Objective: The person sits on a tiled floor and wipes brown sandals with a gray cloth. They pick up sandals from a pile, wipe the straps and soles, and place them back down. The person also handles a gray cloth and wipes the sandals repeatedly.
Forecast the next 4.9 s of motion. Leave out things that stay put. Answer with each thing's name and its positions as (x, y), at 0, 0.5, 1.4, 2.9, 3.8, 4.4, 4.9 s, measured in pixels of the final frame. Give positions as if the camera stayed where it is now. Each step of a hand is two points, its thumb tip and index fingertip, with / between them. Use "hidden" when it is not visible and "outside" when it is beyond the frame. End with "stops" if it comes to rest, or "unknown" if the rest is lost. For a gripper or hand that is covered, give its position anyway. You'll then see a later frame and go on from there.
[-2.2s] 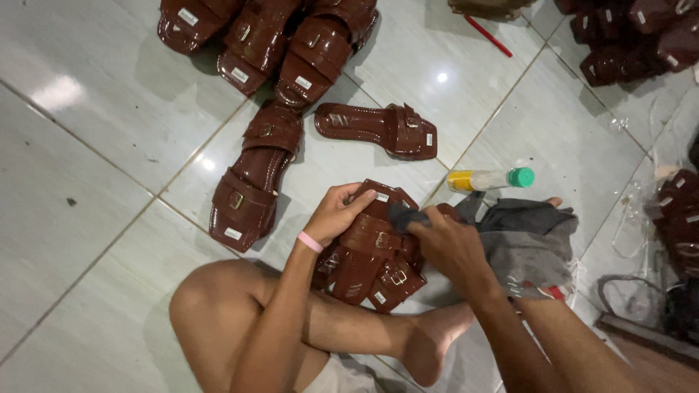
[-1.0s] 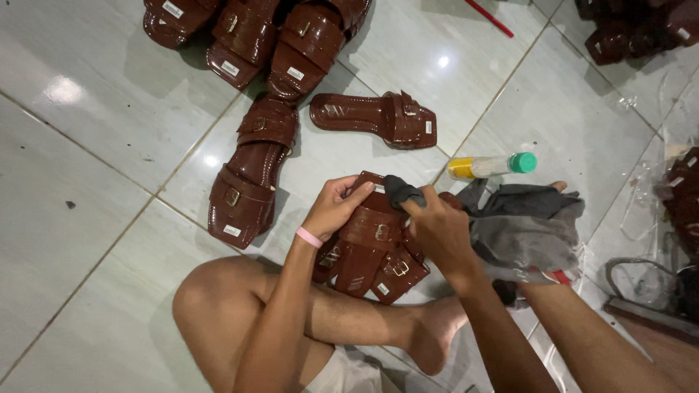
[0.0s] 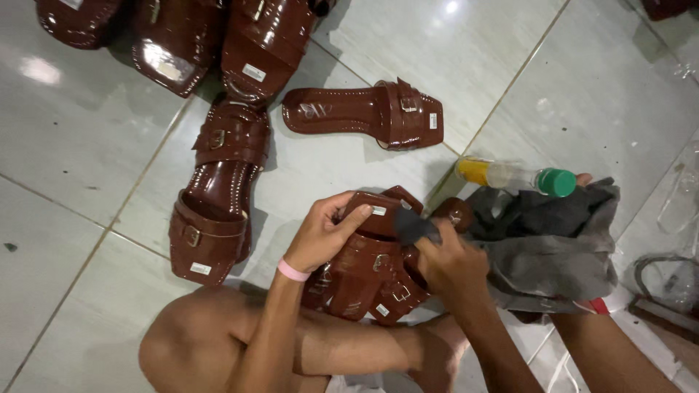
gray cloth: (533, 246) (538, 247) (537, 253) (557, 248) (551, 241) (558, 233) (550, 247)
clear bottle with green cap: (513, 177) (513, 177) (513, 177) (513, 177) (548, 187) (522, 166) (514, 179)
left hand: (370, 211)/(382, 206) (368, 217)/(378, 213) (396, 292)/(370, 200) (381, 278)/(371, 241) (383, 276)/(373, 234) (382, 279)/(374, 237) (384, 279)/(377, 238)
right hand: (425, 247)/(418, 242) (419, 251)/(414, 244) (422, 250)/(411, 233) (528, 223)/(580, 205) (601, 206)/(594, 195) (545, 154)/(581, 162) (465, 262)/(468, 255)

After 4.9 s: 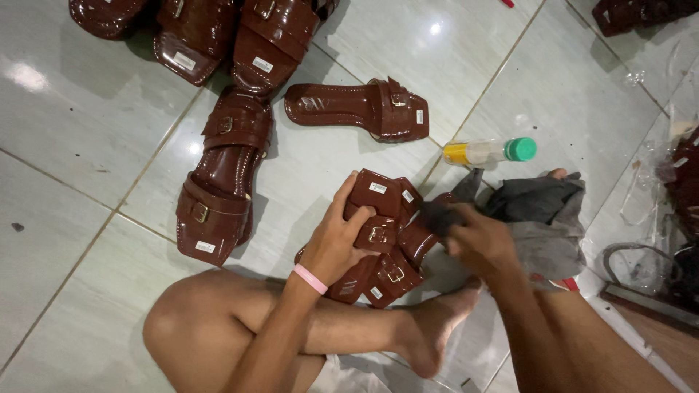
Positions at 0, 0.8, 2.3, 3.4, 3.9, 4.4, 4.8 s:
brown buckled sandal: (370, 231) (376, 233) (374, 233) (323, 222) (277, 208) (358, 217) (287, 327)
gray cloth: (524, 224) (535, 219) (532, 223) (522, 223) (510, 223) stops
left hand: (379, 252)/(372, 214) (378, 255)/(375, 218) (380, 255)/(377, 216) (323, 193)/(297, 165) (264, 159)/(208, 176) (330, 223)/(288, 193) (336, 250)/(292, 210)
right hand: (451, 242)/(454, 235) (434, 220)/(424, 211) (447, 222)/(435, 209) (435, 226)/(443, 217) (420, 227)/(425, 227) (419, 226)/(424, 223) (416, 224)/(422, 220)

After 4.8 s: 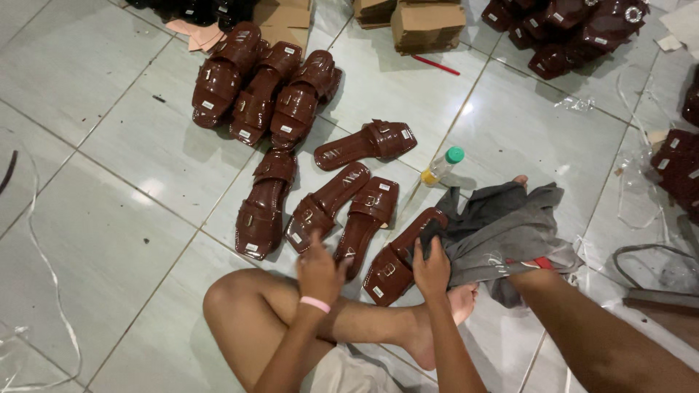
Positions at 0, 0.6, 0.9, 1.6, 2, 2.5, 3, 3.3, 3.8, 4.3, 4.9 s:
brown buckled sandal: (366, 224) (348, 167) (354, 163) (334, 220) (317, 210) stops
brown buckled sandal: (402, 258) (402, 258) (402, 258) (402, 258) (402, 258) (404, 255) (336, 208) stops
brown buckled sandal: (366, 145) (366, 145) (366, 145) (366, 145) (366, 145) (366, 145) (366, 145) (370, 146) (371, 134) (368, 211) (375, 214)
gray cloth: (500, 231) (502, 231) (505, 231) (502, 234) (501, 234) (502, 248) (498, 245) (501, 245) (506, 246) (500, 241) (489, 230)
left hand: (351, 261)/(315, 228) (355, 219)/(323, 186) (353, 204)/(325, 170) (325, 230)/(338, 192) (366, 278)/(377, 237) (380, 287)/(402, 257) (346, 231)/(362, 204) (349, 174)/(339, 131) (348, 180)/(336, 166) (321, 235)/(356, 217) (322, 234)/(363, 219)
right hand: (418, 241)/(425, 239) (434, 238)/(441, 236) (439, 239)/(447, 234) (450, 243)/(459, 237) (459, 256)/(470, 250) (423, 327)/(417, 311) (426, 315)/(431, 299) (428, 310)/(436, 303) (437, 300)/(443, 297) (417, 294)/(429, 302) (403, 260)/(400, 244)

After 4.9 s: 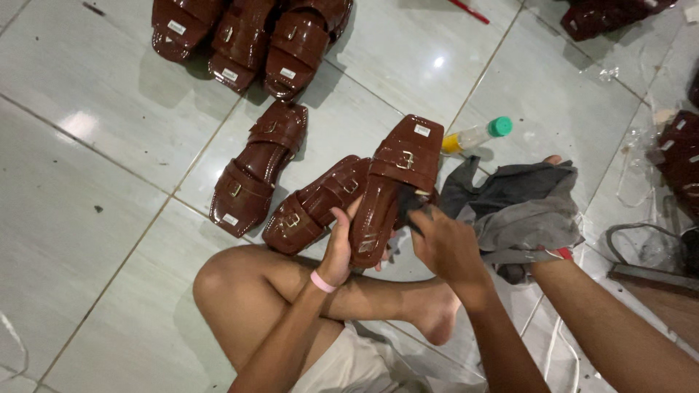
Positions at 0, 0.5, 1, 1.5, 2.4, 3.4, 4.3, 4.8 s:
brown buckled sandal: (393, 188) (405, 193) (396, 187) (388, 180) (409, 188) (432, 214) (467, 250) (522, 298)
gray cloth: (511, 210) (513, 210) (503, 219) (504, 224) (514, 215) (536, 199) (639, 282) (525, 290)
left hand: (332, 209)/(373, 190) (339, 208)/(382, 195) (326, 213)/(373, 192) (326, 217)/(369, 191) (341, 222)/(376, 200) (361, 229)/(393, 213) (414, 288)/(417, 235) (437, 316)/(456, 262)
right hand: (414, 236)/(412, 218) (425, 233)/(425, 217) (408, 289)/(406, 284) (393, 294)/(386, 283) (400, 243)/(398, 226) (498, 219)/(499, 207) outside (526, 285)/(539, 280)

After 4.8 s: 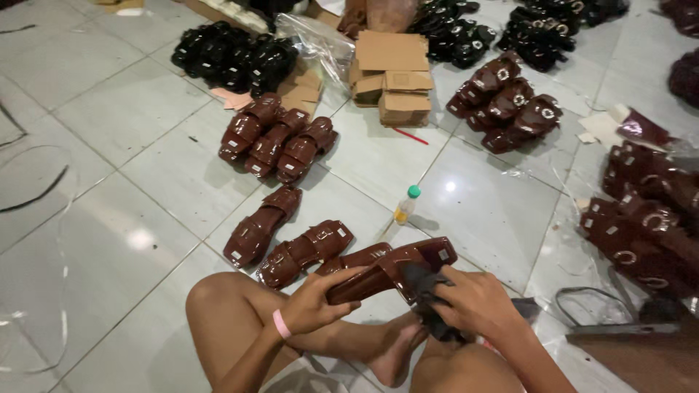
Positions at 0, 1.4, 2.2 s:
brown buckled sandal: (391, 271) (443, 285) (374, 307)
gray cloth: (435, 306) (446, 323) (451, 317)
left hand: (356, 307)/(369, 267) (285, 300)/(303, 260) (357, 342)/(356, 292)
right hand: (436, 302)/(442, 296) (486, 274)/(484, 273) (405, 297)/(409, 293)

